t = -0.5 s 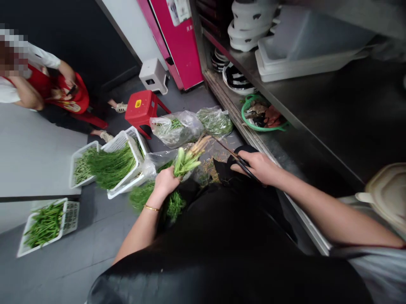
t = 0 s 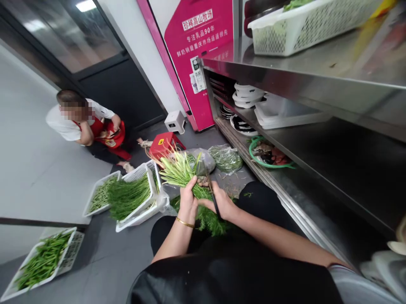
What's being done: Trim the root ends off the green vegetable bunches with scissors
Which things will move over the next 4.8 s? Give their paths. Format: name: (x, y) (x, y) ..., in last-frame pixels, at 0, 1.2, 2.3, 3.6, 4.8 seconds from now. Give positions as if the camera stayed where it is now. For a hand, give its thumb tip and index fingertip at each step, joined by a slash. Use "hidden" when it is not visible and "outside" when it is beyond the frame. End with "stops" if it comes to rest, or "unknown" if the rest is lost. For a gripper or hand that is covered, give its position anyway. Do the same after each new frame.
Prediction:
bunch of feathery green fennel: (192, 185) (188, 206) (177, 205) (181, 208) (189, 211)
large black-handled scissors: (212, 191) hidden (231, 194) (232, 198) (238, 196)
left hand: (198, 177)/(196, 178) (179, 210)/(194, 191) (179, 196)/(185, 202) (192, 202)/(189, 202) (200, 209)/(198, 208)

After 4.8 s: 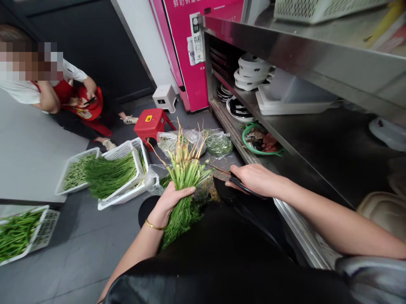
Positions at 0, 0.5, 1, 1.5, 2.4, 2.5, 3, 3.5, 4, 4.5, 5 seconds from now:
bunch of feathery green fennel: (182, 191) (182, 191) (183, 191) (185, 190) (188, 191) (189, 191) (188, 194) (192, 194) (195, 193) (196, 193) (199, 193)
large black-handled scissors: (233, 178) (237, 178) (230, 181) (232, 180) (234, 183) (232, 184) (235, 180) (228, 182) (232, 185) (234, 183) (242, 178)
left hand: (194, 190)/(192, 188) (194, 189)/(191, 188) (197, 190)/(193, 187) (197, 189)/(193, 186) (201, 190)/(197, 185) (201, 190)/(198, 185) (201, 192)/(198, 189) (202, 191)/(202, 188) (194, 181)/(201, 184) (198, 182)/(204, 186) (202, 184)/(204, 183)
right hand: (227, 182)/(235, 177) (234, 183)/(241, 183) (226, 188)/(234, 184) (229, 185)/(237, 182) (229, 189)/(237, 184) (227, 189)/(236, 184) (229, 187)/(236, 184) (225, 191)/(234, 184) (230, 190)/(236, 187) (230, 190)/(239, 184) (240, 186)/(246, 185)

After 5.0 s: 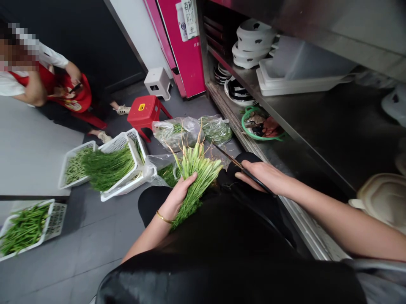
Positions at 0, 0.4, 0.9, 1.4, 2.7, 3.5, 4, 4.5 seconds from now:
bunch of feathery green fennel: (195, 182) (197, 183) (198, 182) hidden hidden (194, 188) (186, 190) (197, 192)
large black-handled scissors: (239, 165) (233, 178) (232, 174) (242, 174) (244, 173) (248, 157) (229, 170) (240, 172)
right hand: (236, 174)/(243, 173) (230, 185)/(238, 182) (231, 182)/(239, 176) (236, 179)/(245, 174) (239, 178)/(247, 174) (244, 169)/(249, 169) (227, 179)/(231, 174) (238, 180)/(243, 176)

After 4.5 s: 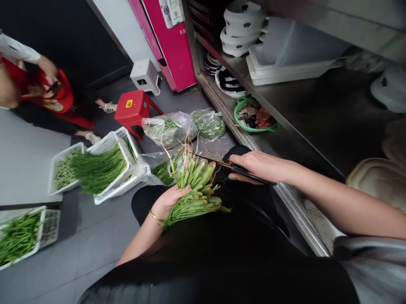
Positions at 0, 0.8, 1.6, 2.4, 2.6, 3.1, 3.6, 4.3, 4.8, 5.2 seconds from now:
bunch of feathery green fennel: (189, 191) (195, 187) hidden hidden (195, 189) (194, 189) (197, 190) stops
large black-handled scissors: (231, 167) (234, 164) (232, 166) (224, 173) (228, 174) (226, 175) (225, 175) (240, 174) (234, 177) (238, 170)
left hand: (192, 187)/(198, 186) (199, 179)/(200, 179) unknown
right hand: (229, 176)/(234, 171) (238, 171)/(242, 163) (234, 175)/(240, 166) (227, 181)/(231, 172) (232, 181)/(235, 173) (230, 181)/(233, 172) (228, 182)/(230, 171) (241, 182)/(248, 173) (234, 185)/(241, 176) (232, 180)/(241, 176)

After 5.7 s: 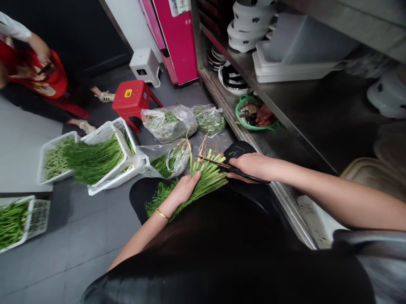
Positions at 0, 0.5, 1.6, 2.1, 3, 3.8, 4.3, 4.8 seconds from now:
bunch of feathery green fennel: (199, 183) (198, 184) (200, 183) (200, 182) (181, 175) (169, 171) (173, 174) (174, 176)
large black-handled scissors: (230, 168) (225, 171) (228, 161) (233, 156) (200, 129) (227, 149) (222, 154) (228, 153)
left hand: (200, 172)/(205, 182) (198, 169)/(206, 175) (204, 172)/(208, 182) (207, 191)/(212, 183) (183, 186)/(191, 178) (181, 171)/(176, 152) (185, 175)/(179, 150) (186, 176)/(183, 156)
right hand: (227, 174)/(234, 170) (229, 177)/(234, 169) (225, 170)/(232, 160) (229, 163)/(237, 157) (198, 146)/(200, 140) (223, 155)/(228, 152) (226, 159)/(229, 153) (227, 161)/(232, 154)

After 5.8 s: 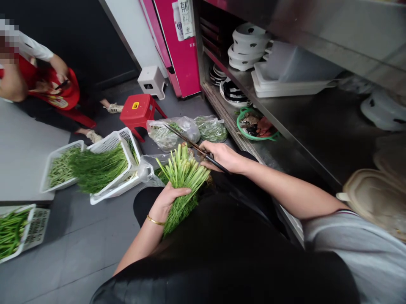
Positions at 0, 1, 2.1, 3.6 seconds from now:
bunch of feathery green fennel: (183, 185) (187, 188) (181, 186) (162, 184)
large black-handled scissors: (202, 151) (209, 142) (223, 172) (188, 147)
left hand: (192, 190)/(189, 173) (194, 198)/(193, 175) (194, 188)/(189, 174) (175, 182)/(172, 179)
right hand: (203, 163)/(201, 155) (209, 154)/(207, 149) (218, 183)/(229, 182) (178, 162)/(183, 152)

